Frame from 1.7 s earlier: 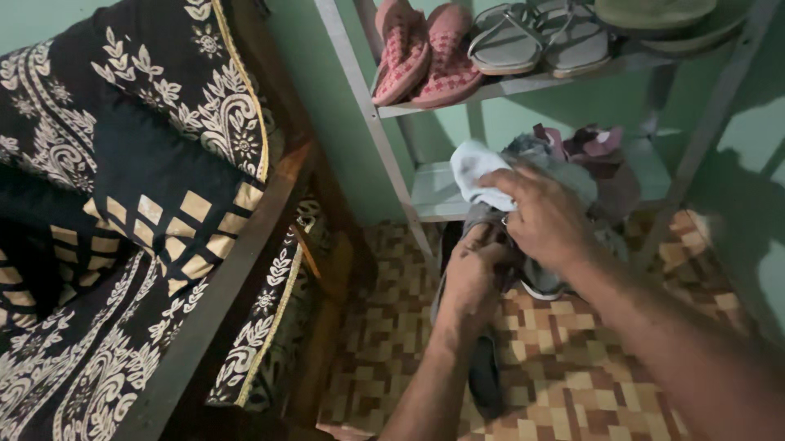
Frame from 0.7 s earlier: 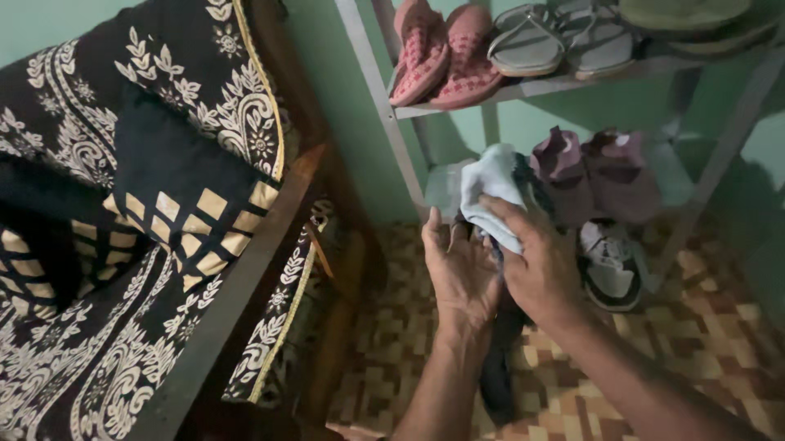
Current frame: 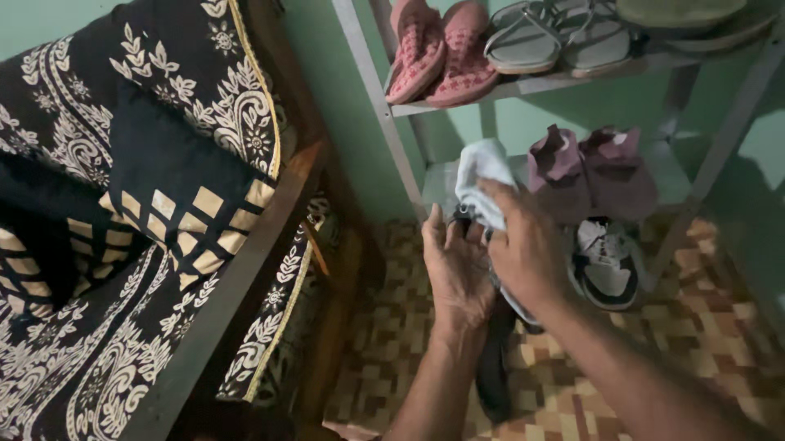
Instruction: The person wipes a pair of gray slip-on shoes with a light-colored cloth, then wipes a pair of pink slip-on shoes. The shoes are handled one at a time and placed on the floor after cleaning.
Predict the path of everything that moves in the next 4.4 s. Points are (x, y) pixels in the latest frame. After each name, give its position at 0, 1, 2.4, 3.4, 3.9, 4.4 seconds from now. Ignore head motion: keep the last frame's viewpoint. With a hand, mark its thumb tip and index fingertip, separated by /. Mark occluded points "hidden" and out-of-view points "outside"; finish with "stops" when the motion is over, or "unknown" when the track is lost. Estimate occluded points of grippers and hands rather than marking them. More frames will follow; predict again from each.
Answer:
gray slip-on shoe with buckle: (483, 239) (501, 230) (463, 231) (466, 217) (494, 230) (475, 266)
light blue cloth: (488, 196) (524, 223) (502, 267) (505, 284) (520, 222) (548, 254)
left hand: (431, 213)/(475, 198) (453, 204)/(527, 194) (427, 202)/(437, 196) (446, 209)/(472, 203) (513, 225)/(517, 212) (528, 232)/(536, 213)
right hand: (505, 227)/(487, 180) (533, 193)/(507, 157) (514, 301)/(510, 255) (506, 274)/(500, 221) (511, 209)/(482, 166) (528, 211)/(520, 176)

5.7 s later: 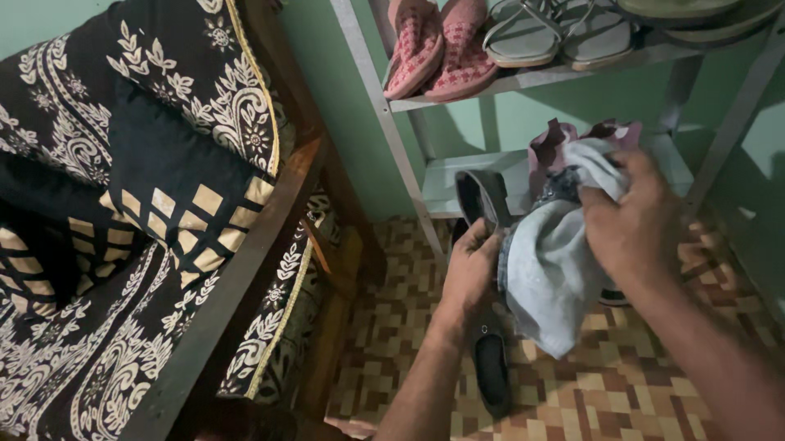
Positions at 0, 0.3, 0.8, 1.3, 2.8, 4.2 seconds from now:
gray slip-on shoe with buckle: (487, 211) (496, 228) (504, 202) (510, 175) (479, 205) (490, 220)
light blue cloth: (554, 251) (518, 269) (519, 281) (514, 282) (526, 316) (529, 273)
left hand: (504, 231)/(514, 230) (507, 239)/(516, 224) (505, 242)/(514, 230) (504, 233)/(513, 224) (482, 205)/(482, 201) (492, 208)/(500, 213)
right hand: (579, 185)/(601, 158) (521, 231)/(507, 200) (524, 241)/(508, 203) (527, 233)/(506, 195) (529, 274)/(526, 246) (504, 176)/(519, 169)

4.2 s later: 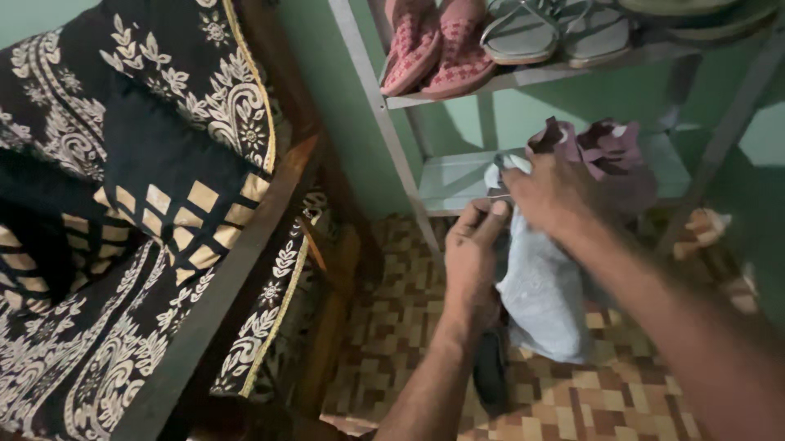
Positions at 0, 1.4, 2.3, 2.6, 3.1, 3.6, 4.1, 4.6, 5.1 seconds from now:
gray slip-on shoe with buckle: (499, 214) (498, 235) (516, 206) (504, 244) (508, 235) (513, 247) (510, 254) (508, 250) (508, 242)
light blue cloth: (537, 269) (541, 274) (542, 269) (552, 299) (548, 257) (555, 266) (529, 240) (525, 244) (539, 259)
left hand: (501, 202)/(509, 208) (467, 206)/(478, 218) (496, 191)/(508, 200) (505, 205)/(507, 208) (507, 211)/(506, 211) (509, 223)/(508, 219) (502, 223)/(503, 210) (497, 213)/(489, 212) (496, 208)/(490, 209)
right hand: (513, 172)/(528, 166) (511, 193)/(518, 183) (521, 218)/(520, 211) (530, 226)/(534, 225) (533, 203)/(539, 190) (534, 199)/(529, 166) (536, 236)/(522, 202) (517, 251)/(508, 219) (551, 250)/(538, 222)

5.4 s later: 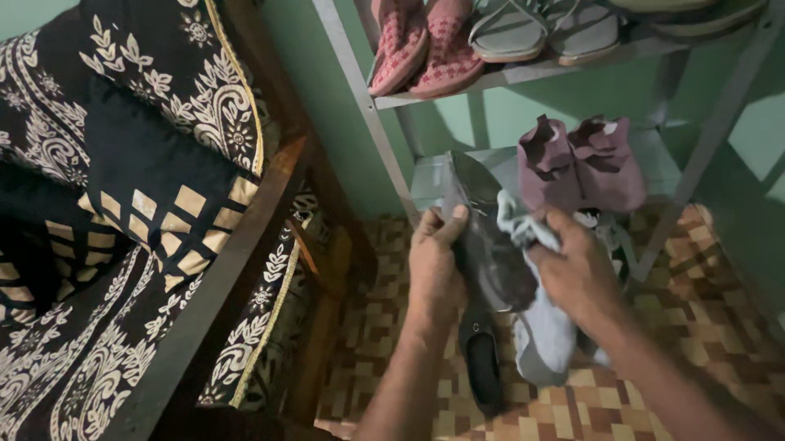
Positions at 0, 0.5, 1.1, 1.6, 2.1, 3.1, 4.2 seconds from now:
gray slip-on shoe with buckle: (488, 235) (489, 238) (508, 232) (492, 244) (498, 244) (481, 217) (475, 213)
light blue cloth: (542, 294) (572, 288) (552, 318) (591, 320) (561, 285) (518, 308) (511, 300)
left hand: (459, 211)/(460, 208) (478, 213)/(475, 213) (515, 227)/(505, 228) (487, 223)/(481, 227) (490, 218)/(486, 222) (478, 211)/(484, 207) (464, 206)/(470, 223)
right hand: (538, 253)/(532, 233) (512, 240)/(516, 224) (539, 236)/(535, 238) (565, 232)/(576, 226) (559, 202)/(575, 202) (522, 244)/(520, 228) (510, 240)/(511, 236)

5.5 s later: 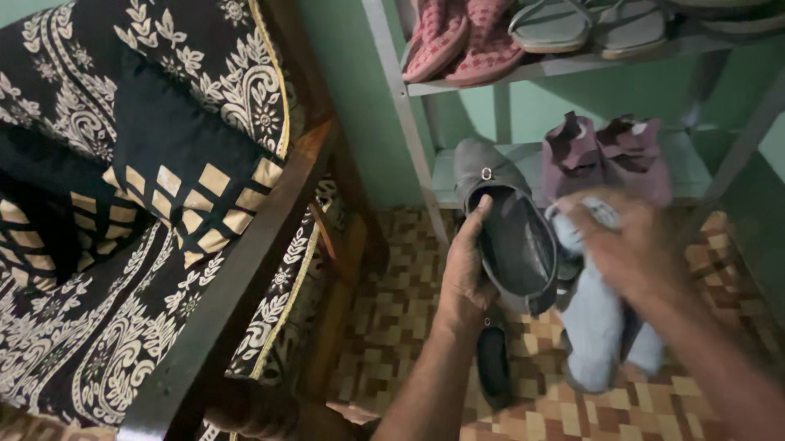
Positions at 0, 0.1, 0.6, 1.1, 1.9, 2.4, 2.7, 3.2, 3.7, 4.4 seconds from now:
gray slip-on shoe with buckle: (507, 227) (503, 226) (511, 233) (513, 235) (505, 230) (523, 229) (517, 228) (530, 226) (524, 225) (528, 215)
light blue cloth: (596, 294) (608, 252) (558, 272) (561, 287) (545, 278) (556, 304) (550, 295) (563, 288) (546, 269) (579, 333)
left hand: (482, 200)/(508, 199) (477, 195)/(502, 194) (479, 194)/(512, 186) (474, 201)/(522, 201) (461, 199)/(512, 201) (484, 202)/(528, 200) (483, 207)/(513, 206) (502, 214)/(540, 216) (489, 213)/(529, 221) (499, 209)/(515, 209)
right hand: (566, 211)/(567, 208) (597, 179)/(612, 168) (534, 241)/(532, 205) (526, 267)/(500, 224) (524, 263)/(498, 225) (532, 247)/(525, 211) (526, 232)/(522, 205) (550, 241)/(538, 223) (536, 258)/(518, 230) (536, 292)/(541, 299)

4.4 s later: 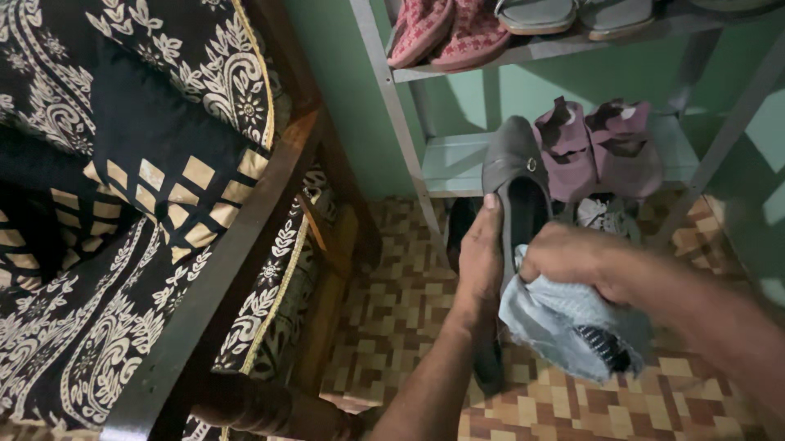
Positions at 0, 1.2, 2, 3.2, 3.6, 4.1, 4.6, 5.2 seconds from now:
gray slip-on shoe with buckle: (518, 202) (527, 177) (510, 194) (514, 204) (513, 203) (497, 208) (512, 230) (519, 230)
light blue cloth: (570, 318) (513, 245) (515, 276) (551, 284) (570, 313) (582, 272) (537, 224) (551, 205)
left hand: (488, 196)/(505, 196) (518, 246)/(527, 233) (488, 206)/(510, 209) (488, 200)/(518, 214) (486, 196)/(502, 205) (466, 200)/(503, 204) (534, 213)/(521, 180) (527, 225)/(514, 189)
right hand: (528, 280)/(532, 286) (551, 215)/(540, 191) (522, 265)/(512, 243) (536, 246)/(534, 240) (528, 276)/(532, 277) (593, 194)/(570, 204) (517, 172)/(512, 137) (560, 158)/(565, 121)

